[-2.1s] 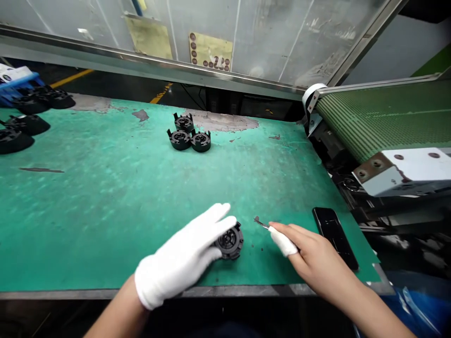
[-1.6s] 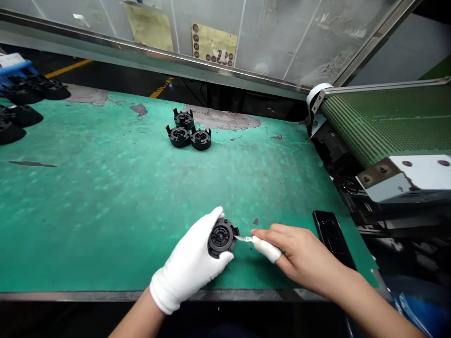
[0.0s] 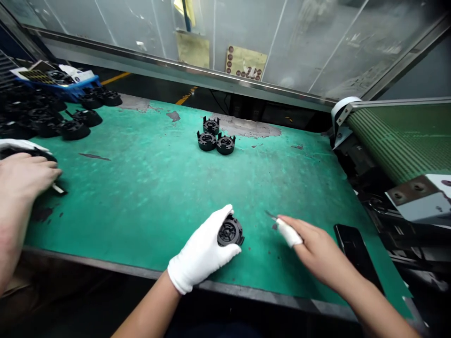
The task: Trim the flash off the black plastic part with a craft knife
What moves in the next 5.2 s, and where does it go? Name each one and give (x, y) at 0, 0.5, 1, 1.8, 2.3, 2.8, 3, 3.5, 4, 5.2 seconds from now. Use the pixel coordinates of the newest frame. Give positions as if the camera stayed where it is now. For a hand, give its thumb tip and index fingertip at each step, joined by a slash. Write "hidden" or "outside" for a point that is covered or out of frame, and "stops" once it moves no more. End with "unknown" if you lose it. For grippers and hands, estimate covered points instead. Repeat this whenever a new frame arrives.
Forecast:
round black plastic part: (230, 233) (239, 241) stops
craft knife: (276, 219) (254, 246) (253, 246) (252, 245) (252, 246) (252, 246) (252, 246) (253, 247) (251, 250) (251, 239)
left hand: (234, 247)/(231, 208) (253, 262)/(239, 216) (253, 258)/(239, 218) (253, 257)/(240, 218) (254, 257)/(240, 217) (255, 261)/(239, 218) (255, 261)/(240, 218) (256, 258)/(239, 218) (251, 272)/(234, 211) (257, 261)/(239, 219)
right hand: (296, 234)/(280, 218) (277, 258)/(259, 242) (277, 259)/(258, 242) (274, 259)/(256, 241) (278, 266)/(259, 245) (273, 262)/(256, 246) (274, 261)/(257, 246) (272, 266)/(258, 246) (266, 259)/(253, 248) (272, 252)/(258, 237)

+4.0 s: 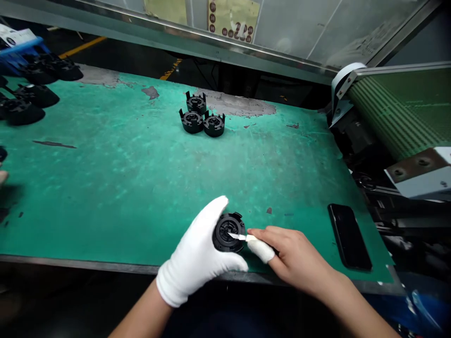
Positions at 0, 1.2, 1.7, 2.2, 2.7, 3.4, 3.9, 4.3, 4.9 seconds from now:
craft knife: (244, 238) (243, 226) (244, 238) (245, 235) (254, 226) (250, 224) (250, 237) (246, 241) (257, 237)
left hand: (244, 261)/(224, 199) (250, 249)/(229, 208) (251, 249)/(229, 208) (250, 251)/(229, 207) (252, 254)/(229, 208) (252, 252)/(230, 207) (250, 250)/(230, 208) (251, 248)/(231, 208) (247, 258)/(223, 212)
right hand: (259, 246)/(246, 236) (266, 238)/(251, 223) (261, 254)/(251, 255) (263, 248)/(256, 251) (272, 237)/(256, 233) (272, 230)/(255, 226) (272, 254)/(253, 241) (264, 257)/(250, 256) (279, 254)/(261, 235)

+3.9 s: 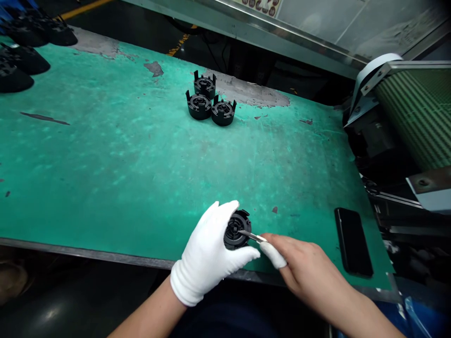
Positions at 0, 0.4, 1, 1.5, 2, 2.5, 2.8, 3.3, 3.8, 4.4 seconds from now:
round black plastic part: (237, 229) (237, 231) (244, 234) (244, 234) (246, 232) stops
craft knife: (254, 237) (252, 241) (262, 237) (258, 247) (262, 208) (266, 234) (257, 250) (262, 234) (261, 232) (268, 250)
left hand: (257, 252)/(238, 206) (257, 249)/(238, 206) (252, 259)/(230, 209) (259, 258)/(241, 213) (254, 296)/(236, 244) (260, 259)/(241, 207) (263, 258)/(246, 212) (264, 254)/(247, 209) (260, 248)/(252, 215) (268, 249)/(249, 217)
right hand: (278, 256)/(258, 241) (271, 259)/(255, 257) (285, 257)/(266, 236) (282, 273)/(259, 249) (274, 230)/(259, 215) (288, 252)/(269, 237) (281, 271)/(259, 257) (280, 248)/(267, 232) (281, 246)/(267, 230) (287, 265)/(270, 246)

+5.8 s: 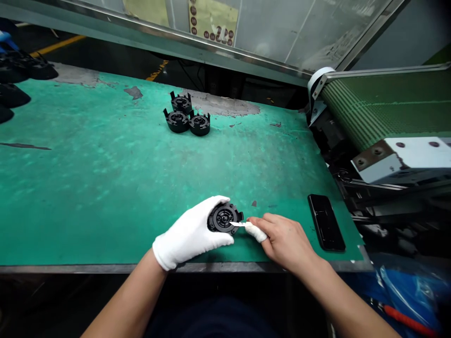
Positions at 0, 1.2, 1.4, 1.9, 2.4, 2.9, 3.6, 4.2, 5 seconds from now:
round black plastic part: (224, 219) (219, 223) (219, 223) (219, 223) (219, 223) (204, 210) (221, 224) stops
craft knife: (242, 224) (234, 238) (232, 238) (233, 235) (235, 234) (261, 221) (239, 222) (237, 223) (242, 234)
left hand: (230, 237)/(231, 202) (235, 240)/(215, 204) (236, 239)/(216, 205) (237, 238)/(215, 204) (238, 239)/(218, 205) (215, 222)/(200, 185) (223, 233)/(217, 200) (227, 232)/(216, 202) (226, 237)/(225, 199)
right hand: (262, 231)/(248, 222) (250, 249)/(233, 241) (249, 249)/(233, 240) (250, 247)/(234, 236) (251, 248)/(234, 237) (275, 235)/(254, 223) (258, 228)/(243, 218) (252, 232)/(241, 220) (257, 243)/(240, 237)

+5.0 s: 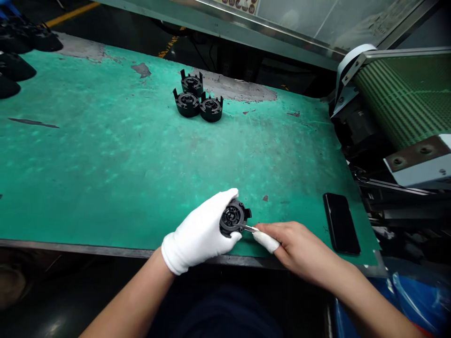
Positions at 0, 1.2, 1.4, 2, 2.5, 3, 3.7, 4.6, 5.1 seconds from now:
round black plastic part: (233, 217) (235, 217) (233, 216) (225, 217) (224, 219) (227, 218) (209, 209) (209, 208) (226, 250)
craft knife: (252, 229) (249, 226) (250, 223) (244, 251) (224, 263) (229, 240) (235, 217) (234, 206) (262, 257)
left hand: (234, 231)/(235, 192) (233, 231)/(247, 194) (234, 237)/(243, 197) (234, 227)/(221, 196) (237, 227)/(219, 195) (234, 226)/(223, 199) (225, 224)/(199, 187) (221, 216)/(202, 187) (219, 249)/(215, 213)
right hand: (267, 240)/(249, 232) (265, 230)/(255, 236) (262, 229)/(261, 238) (246, 268)/(239, 267) (226, 275)/(220, 290) unknown

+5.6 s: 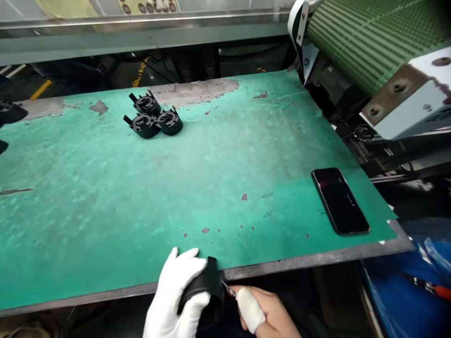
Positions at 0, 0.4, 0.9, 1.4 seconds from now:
round black plastic part: (204, 293) (209, 283) (209, 287) (205, 317)
craft knife: (230, 291) (227, 282) (238, 287) (246, 298)
left hand: (201, 291)/(202, 267) (210, 295)/(208, 266) (210, 299)/(207, 268) outside/(177, 269)
right hand: (241, 293)/(227, 303) (236, 285)/(227, 303) (240, 288)/(228, 306) (219, 310)/(206, 291)

